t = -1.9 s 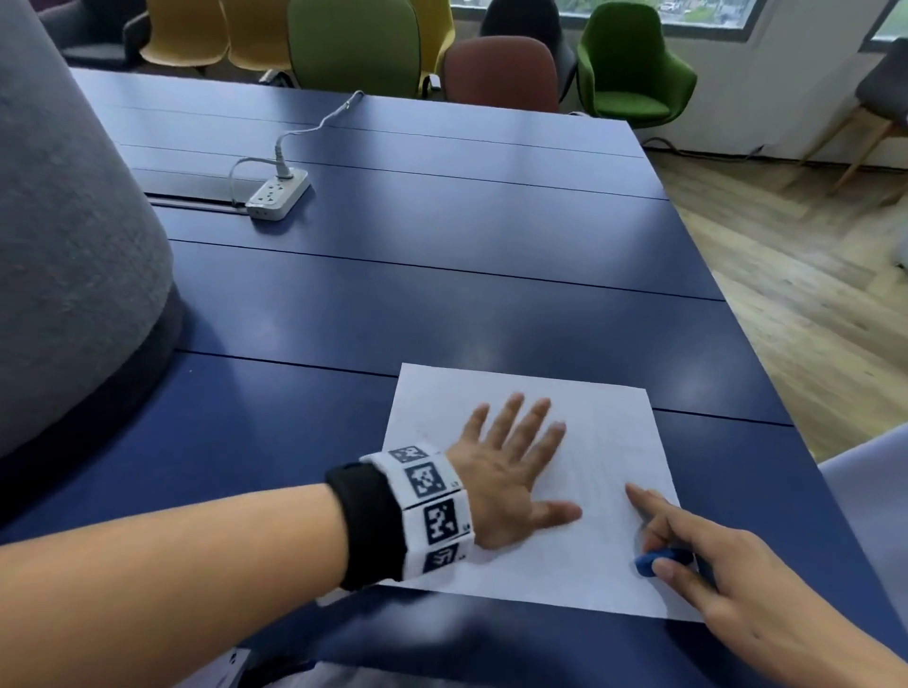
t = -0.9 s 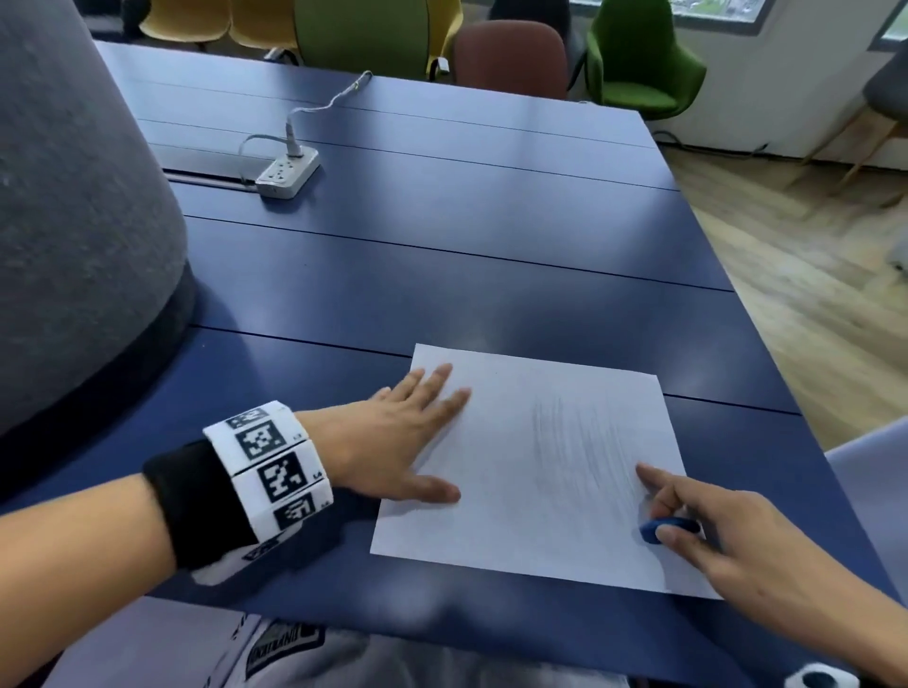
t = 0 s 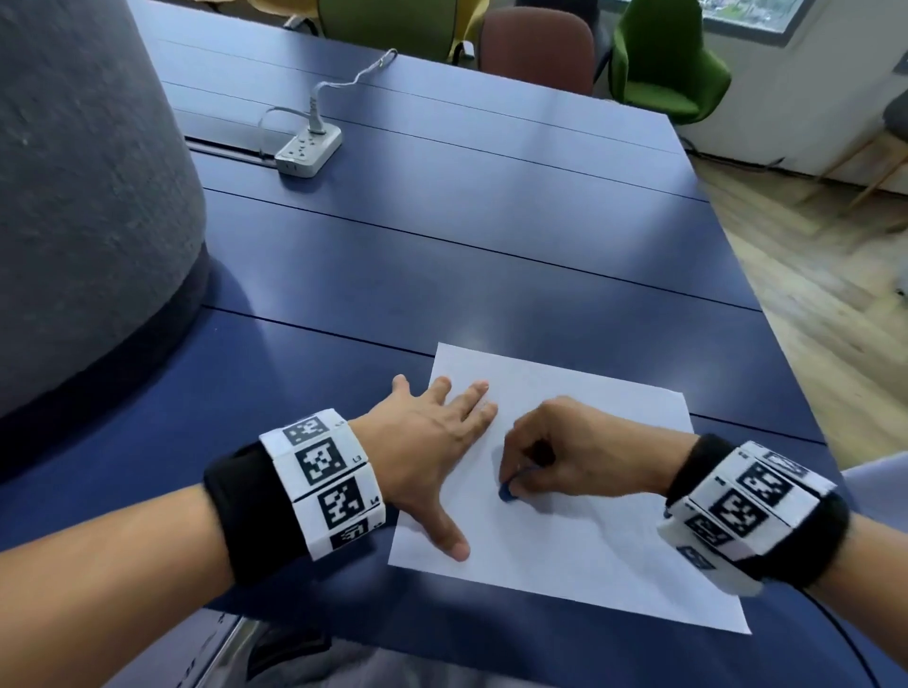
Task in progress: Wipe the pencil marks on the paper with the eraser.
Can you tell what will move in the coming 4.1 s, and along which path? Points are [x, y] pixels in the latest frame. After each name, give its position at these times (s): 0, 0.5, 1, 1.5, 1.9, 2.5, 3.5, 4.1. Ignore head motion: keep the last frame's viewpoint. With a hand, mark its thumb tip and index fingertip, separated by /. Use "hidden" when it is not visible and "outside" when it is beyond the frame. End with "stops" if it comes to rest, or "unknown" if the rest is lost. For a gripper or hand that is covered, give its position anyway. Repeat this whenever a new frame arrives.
small blue eraser: [508, 491] [516, 535] [526, 467] [547, 388] [561, 406] [535, 439] [514, 493] [543, 507]
left hand: [462, 555]/[492, 397] [462, 553]/[497, 398] [464, 554]/[504, 398] [459, 558]/[503, 396] [453, 569]/[494, 404] [479, 512]/[519, 374] [477, 514]/[517, 377] [477, 515]/[531, 385]
right hand: [515, 487]/[505, 487] [521, 531]/[515, 532] [529, 464]/[529, 462] [546, 386]/[557, 384] [561, 404]/[569, 403] [533, 437]/[538, 432] [517, 493]/[519, 494] [546, 503]/[545, 500]

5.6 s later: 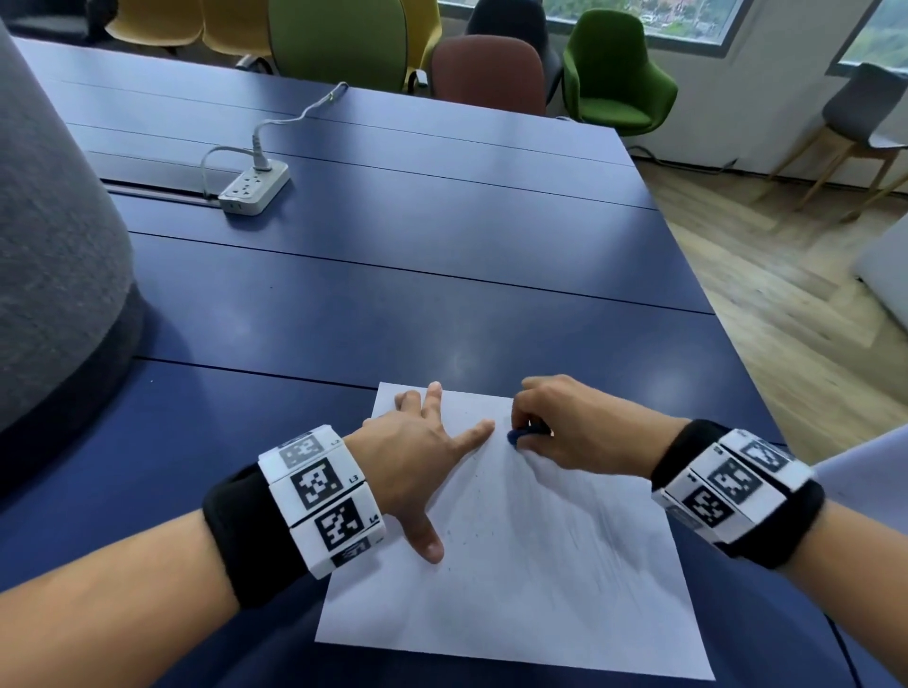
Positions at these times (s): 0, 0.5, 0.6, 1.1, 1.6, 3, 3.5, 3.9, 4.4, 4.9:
small blue eraser: [519, 434] [524, 441] [524, 440] [512, 443] [507, 478] [514, 538] [508, 529] [518, 585] [511, 470] [521, 511]
right hand: [514, 436]/[520, 437] [525, 445]/[535, 446] [525, 444]/[532, 444] [513, 448]/[523, 447] [509, 481]/[515, 478] [520, 547]/[518, 539] [513, 542]/[517, 534] [524, 593]/[526, 586] [515, 479]/[517, 473] [525, 516]/[527, 510]

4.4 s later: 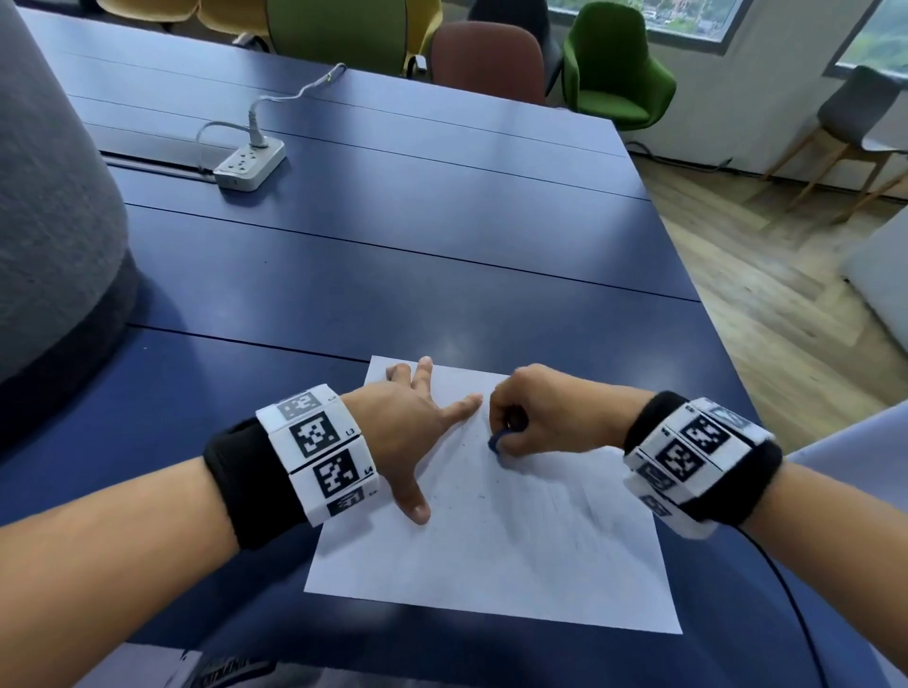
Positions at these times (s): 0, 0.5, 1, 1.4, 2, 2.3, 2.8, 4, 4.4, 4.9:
small blue eraser: [498, 440] [506, 479] [509, 407] [513, 426] [520, 426] [521, 428] [519, 423] [517, 475] [514, 494] [516, 534]
right hand: [501, 448]/[504, 443] [510, 483]/[512, 478] [508, 411]/[518, 410] [512, 426]/[520, 425] [522, 425]/[522, 422] [522, 432]/[526, 427] [520, 426]/[523, 425] [521, 482]/[518, 475] [518, 500]/[515, 493] [523, 541]/[521, 533]

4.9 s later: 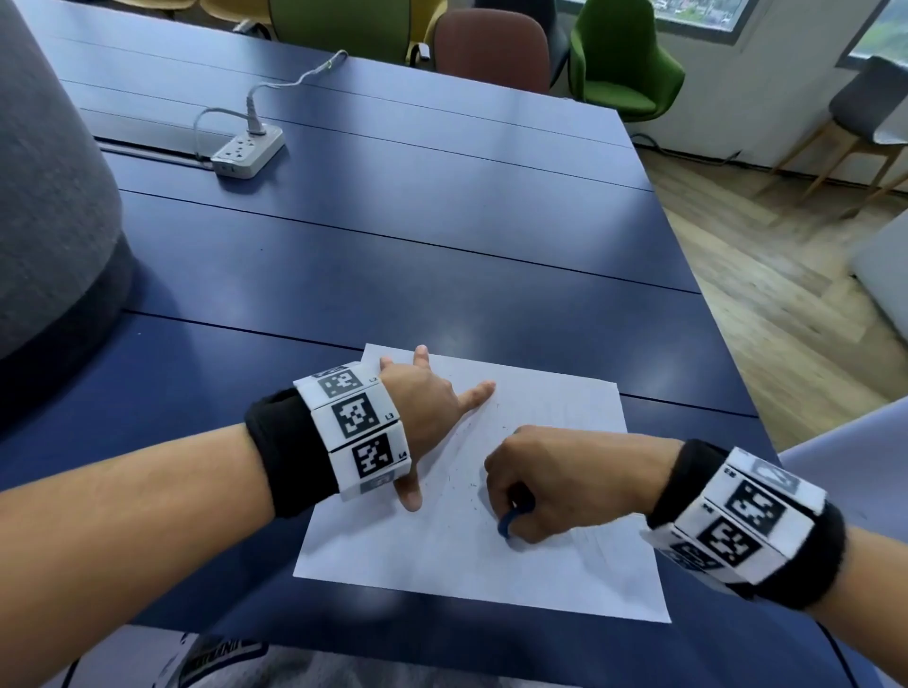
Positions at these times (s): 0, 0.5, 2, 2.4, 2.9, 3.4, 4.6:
small blue eraser: [506, 522] [501, 487] [586, 574] [595, 573] stops
left hand: [411, 509]/[485, 371] [410, 509]/[484, 372] [577, 601]/[520, 535] [442, 552]/[396, 436] [472, 558]/[414, 470] [541, 458]/[518, 371] [448, 431]/[393, 363]
right hand: [513, 529]/[511, 521] [510, 497]/[503, 491] [571, 577]/[570, 525] [579, 581]/[574, 547] [579, 584]/[578, 541] [576, 585]/[574, 537] [578, 583]/[590, 571]

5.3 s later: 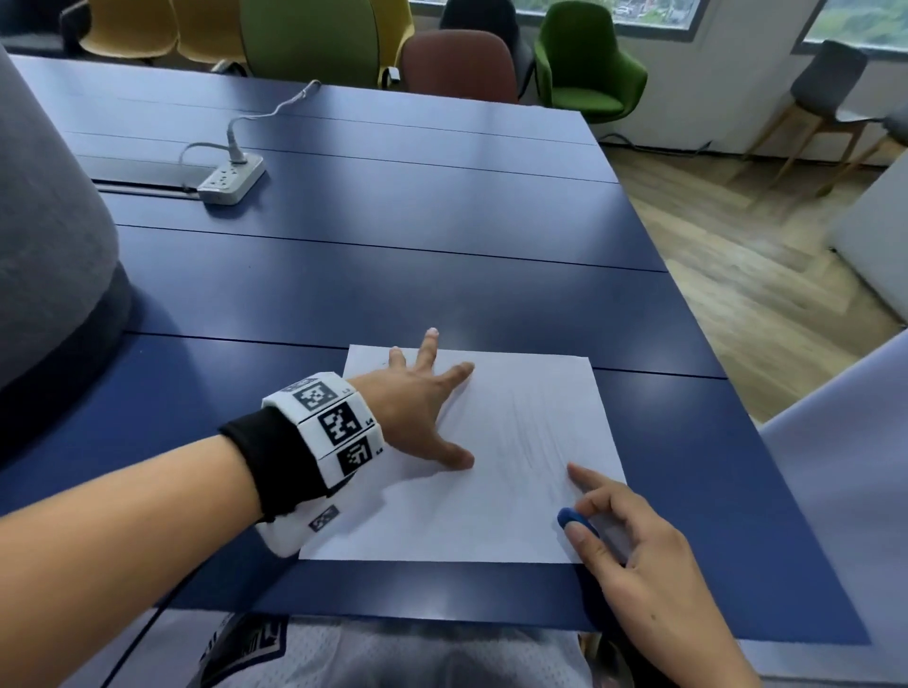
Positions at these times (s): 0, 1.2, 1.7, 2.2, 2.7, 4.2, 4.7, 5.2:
small blue eraser: [573, 521] [519, 378] [514, 375] [499, 428] [500, 406] [506, 493] [505, 465] [503, 423]
left hand: [469, 467]/[469, 362] [469, 475]/[489, 358] [472, 473]/[499, 356] stops
right hand: [560, 529]/[570, 525] [524, 378]/[518, 377] [510, 374]/[515, 369] [505, 428]/[503, 425] [502, 410]/[500, 405] [506, 503]/[504, 494] [509, 478]/[505, 467] [504, 435]/[509, 429]

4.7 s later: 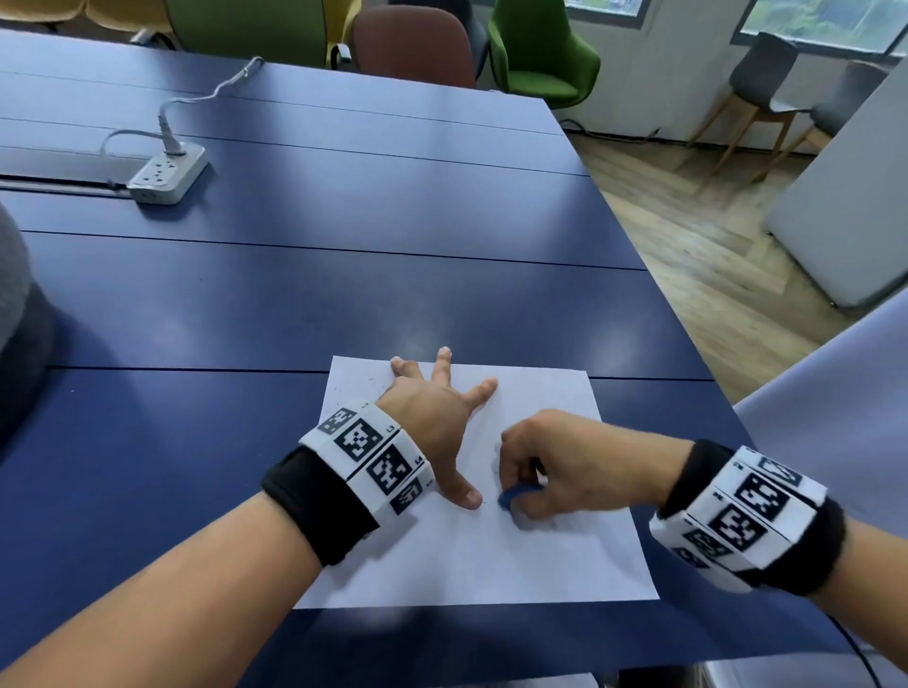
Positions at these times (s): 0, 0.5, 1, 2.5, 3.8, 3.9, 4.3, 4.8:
small blue eraser: [512, 496] [505, 448] [505, 520] [514, 445] [515, 429] [524, 467] [519, 428] [522, 432]
right hand: [517, 511]/[511, 498] [508, 462]/[511, 455] [509, 536]/[507, 526] [516, 456]/[522, 447] [513, 437]/[522, 433] [522, 470]/[528, 464] [517, 429]/[524, 425] [518, 430]/[528, 425]

